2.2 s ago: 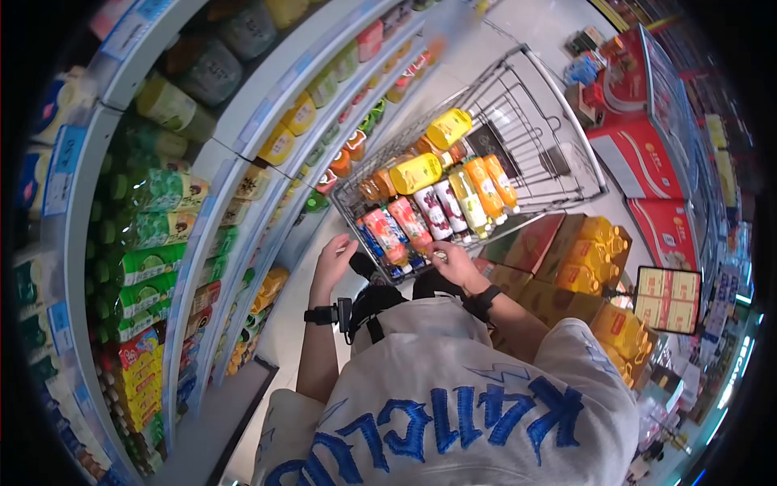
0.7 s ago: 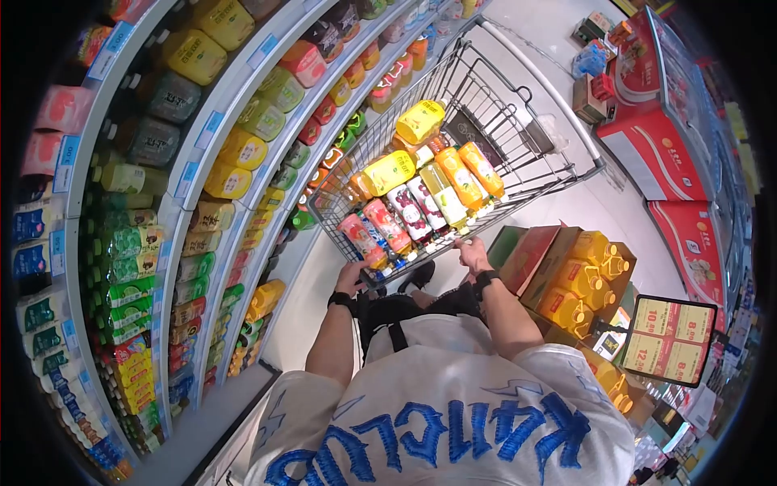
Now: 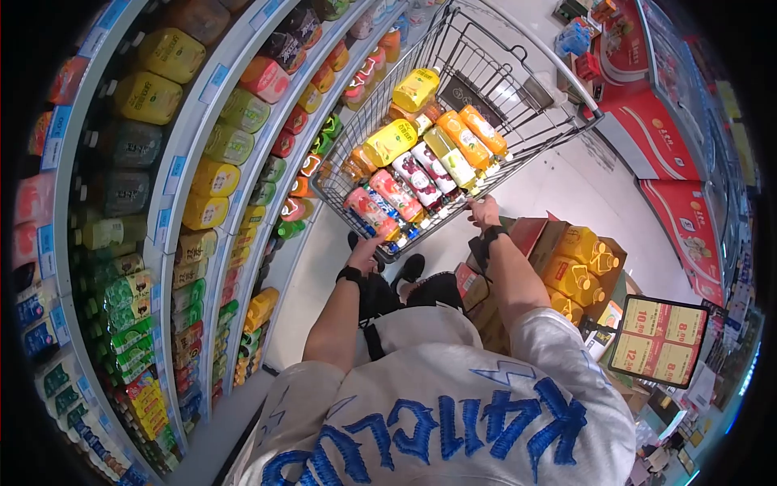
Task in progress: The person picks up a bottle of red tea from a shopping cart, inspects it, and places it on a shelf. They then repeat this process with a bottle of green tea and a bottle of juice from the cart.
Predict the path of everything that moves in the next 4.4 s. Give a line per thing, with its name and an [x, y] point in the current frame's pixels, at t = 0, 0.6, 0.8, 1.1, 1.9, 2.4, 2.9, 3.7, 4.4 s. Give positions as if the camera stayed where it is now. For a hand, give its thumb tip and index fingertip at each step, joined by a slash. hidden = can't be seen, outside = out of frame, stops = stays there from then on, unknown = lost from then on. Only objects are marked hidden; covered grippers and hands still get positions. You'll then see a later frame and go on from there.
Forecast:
metal shopping cart: [443, 140] [454, 115] [453, 104] [462, 91] [463, 91] [470, 92] [475, 79] [470, 73] [470, 73]
pale green pomelo drink bottle with green cap: [452, 159] [452, 159] [452, 159] [452, 159] [452, 159] [452, 159] [452, 159] [493, 90] [398, 93]
left hand: [385, 238]/[384, 237] [367, 199]/[366, 198] [365, 192]/[363, 192] [375, 186]/[375, 183] [311, 164]/[313, 163] [333, 146]/[335, 146] [438, 79]/[436, 83] [488, 73]/[485, 72] [374, 85]/[356, 78]
right hand: [469, 198]/[478, 198] [438, 204]/[445, 210] [442, 191]/[450, 195] [456, 173]/[463, 179] [479, 168]/[485, 170] [491, 169]/[499, 171] [513, 141]/[516, 148] [522, 93]/[513, 100] [434, 67]/[428, 66]

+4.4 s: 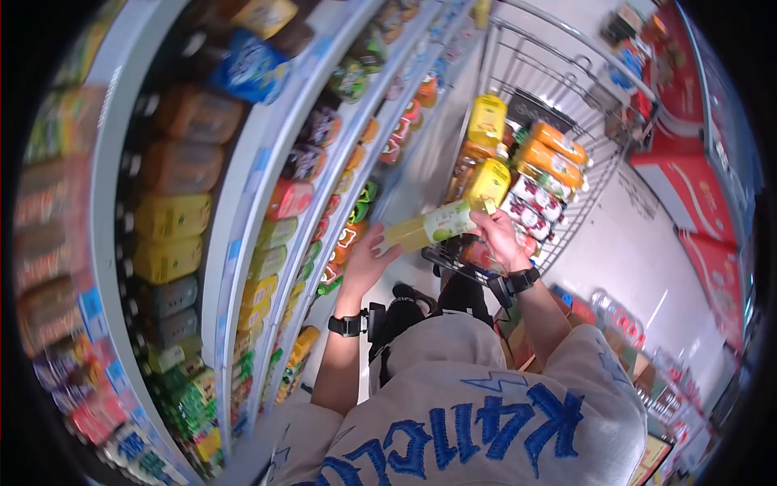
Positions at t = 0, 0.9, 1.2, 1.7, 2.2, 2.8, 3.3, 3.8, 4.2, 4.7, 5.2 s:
pale green pomelo drink bottle with green cap: [431, 227] [240, 407] [229, 428] [235, 437] [233, 451] [239, 457] [242, 455] [240, 454] [243, 457] [241, 450] [236, 451]
left hand: [399, 250]/[382, 224] [250, 419]/[234, 397] [239, 438]/[226, 418] [236, 440]/[231, 426] [239, 455]/[229, 444] [245, 459]/[236, 447] [246, 455]/[239, 442] [244, 458]/[233, 447] [246, 458]/[236, 445] [243, 454]/[235, 440] [240, 454]/[231, 442]
right hand: [473, 215]/[466, 209] [277, 413]/[270, 404] [266, 439]/[257, 430] [264, 449]/[253, 427] [273, 465]/[254, 448] [268, 466]/[264, 457] [265, 461]/[267, 458] [272, 461]/[249, 442] [264, 465]/[261, 455] [269, 460]/[267, 446] [268, 463]/[251, 443]

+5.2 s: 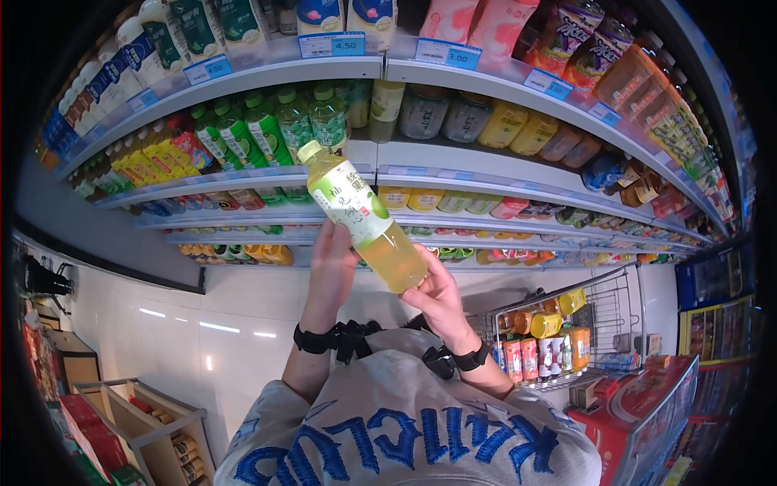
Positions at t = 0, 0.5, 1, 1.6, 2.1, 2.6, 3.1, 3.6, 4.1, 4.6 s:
pale green pomelo drink bottle with green cap: [363, 219] [371, 217] [399, 270] [375, 257] [376, 252] [373, 265] [371, 224] [397, 152] [384, 126] [382, 125]
left hand: [338, 224]/[351, 206] [336, 222]/[355, 202] [375, 304]/[378, 230] [347, 234]/[333, 195] [328, 237]/[368, 233] [312, 224]/[346, 206] [348, 207]/[342, 174] [372, 183]/[366, 154] [384, 176]/[366, 140] [384, 177]/[361, 141]
right hand: [410, 283]/[410, 244] [387, 306]/[387, 249] [392, 314]/[392, 267] [413, 326]/[405, 256] [445, 302]/[401, 225] [410, 284]/[406, 234] [379, 282]/[377, 232] [382, 180]/[395, 144] [380, 159]/[392, 131] [381, 156]/[391, 135]

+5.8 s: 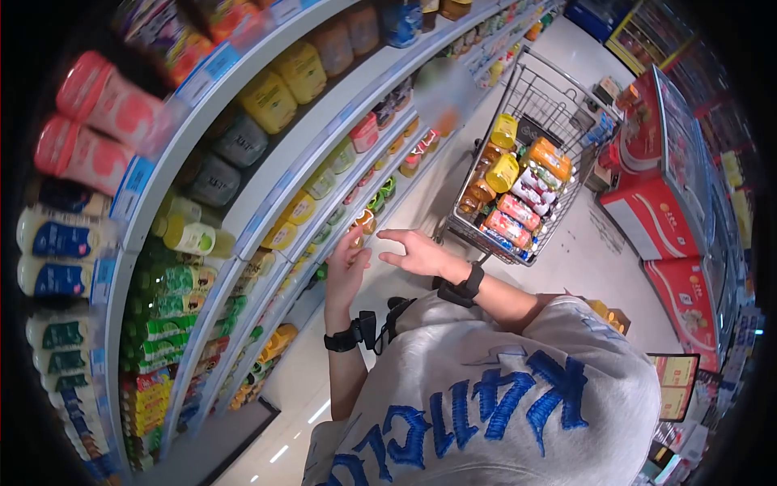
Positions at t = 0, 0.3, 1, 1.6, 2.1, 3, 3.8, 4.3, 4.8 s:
metal shopping cart: [529, 164] [529, 164] [536, 168] [535, 166] [534, 143] stops
large yellow juice bottle with white cap: [503, 173] [503, 173] [503, 173] [503, 173] [503, 173] [505, 170] [491, 167] [433, 141] [351, 163]
left hand: [368, 251]/[361, 228] [441, 215]/[436, 195] [490, 197]/[480, 195] [476, 196]/[459, 195] [487, 178]/[479, 181] [513, 161]/[506, 167] [491, 164]/[477, 163] [429, 162]/[409, 143] [355, 195]/[327, 173]
right hand: [385, 257]/[380, 234] [454, 227]/[451, 212] [527, 260]/[528, 259] [515, 253]/[528, 261] [509, 198]/[509, 203] [520, 174]/[514, 182] [501, 164]/[489, 163] [445, 152]/[430, 138] [368, 177]/[358, 147]

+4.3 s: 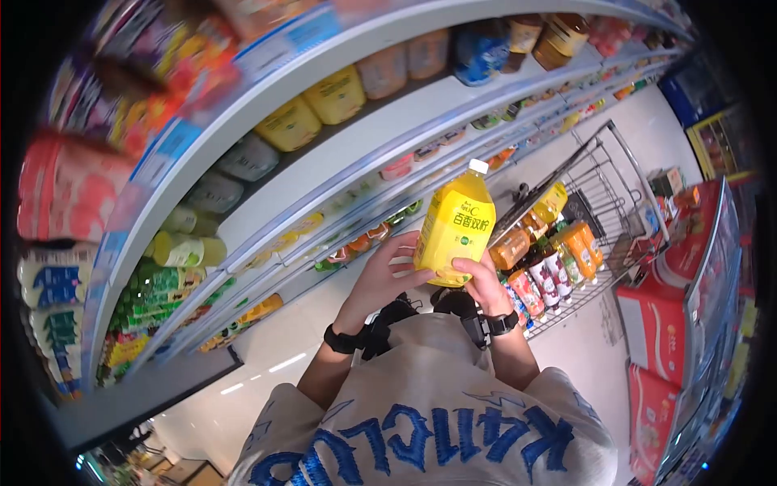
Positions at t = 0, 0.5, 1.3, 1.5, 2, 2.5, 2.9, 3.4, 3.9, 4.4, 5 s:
large yellow juice bottle with white cap: [456, 227] [346, 241] [355, 243] [358, 242] [338, 252] [364, 253] [342, 247] [358, 253] [359, 236] [340, 259] [338, 264]
left hand: [430, 275]/[421, 236] [329, 304]/[314, 254] [359, 295]/[345, 260] [363, 302]/[339, 260] [335, 302]/[319, 266] [366, 319]/[330, 275] [347, 305]/[326, 263] [369, 326]/[331, 274] [367, 308]/[336, 259] [333, 297]/[330, 265] [318, 299]/[326, 270]
right hand: [456, 263]/[450, 231] [346, 293]/[352, 243] [389, 293]/[360, 250] [400, 309]/[371, 242] [394, 308]/[371, 242] [412, 310]/[377, 255] [413, 307]/[384, 251] [424, 301]/[359, 259] [445, 290]/[391, 214] [419, 304]/[378, 243] [394, 315]/[360, 251]

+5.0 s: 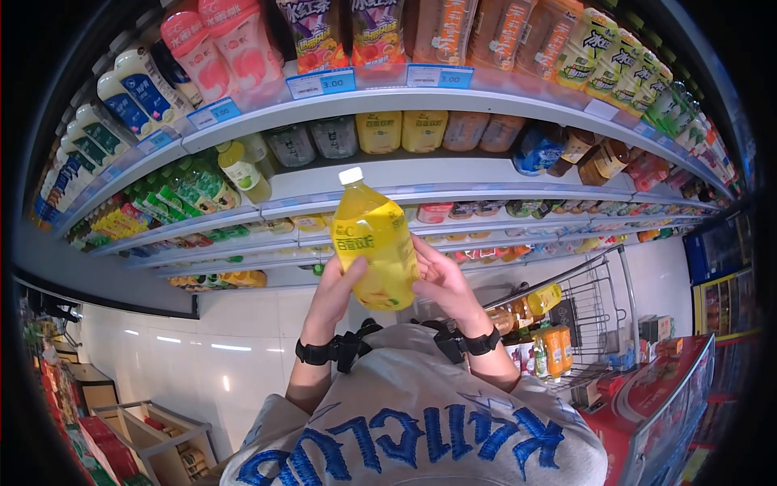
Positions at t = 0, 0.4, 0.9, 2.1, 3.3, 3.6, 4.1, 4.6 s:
large yellow juice bottle with white cap: [375, 243] [403, 261] [391, 254] [389, 252] [390, 236] [386, 199] [382, 165] [381, 150]
left hand: [353, 255]/[366, 241] [396, 303]/[376, 236] [391, 293]/[371, 236] [347, 251]/[383, 265] [377, 266]/[367, 213] [381, 227]/[365, 176] [375, 192]/[362, 144] [373, 168]/[361, 150]
right hand: [412, 287]/[407, 233] [415, 301]/[415, 245] [415, 297]/[417, 233] [428, 225]/[415, 243] [403, 264]/[403, 206] [405, 218]/[403, 164] [391, 186]/[399, 139] [390, 171]/[394, 153]

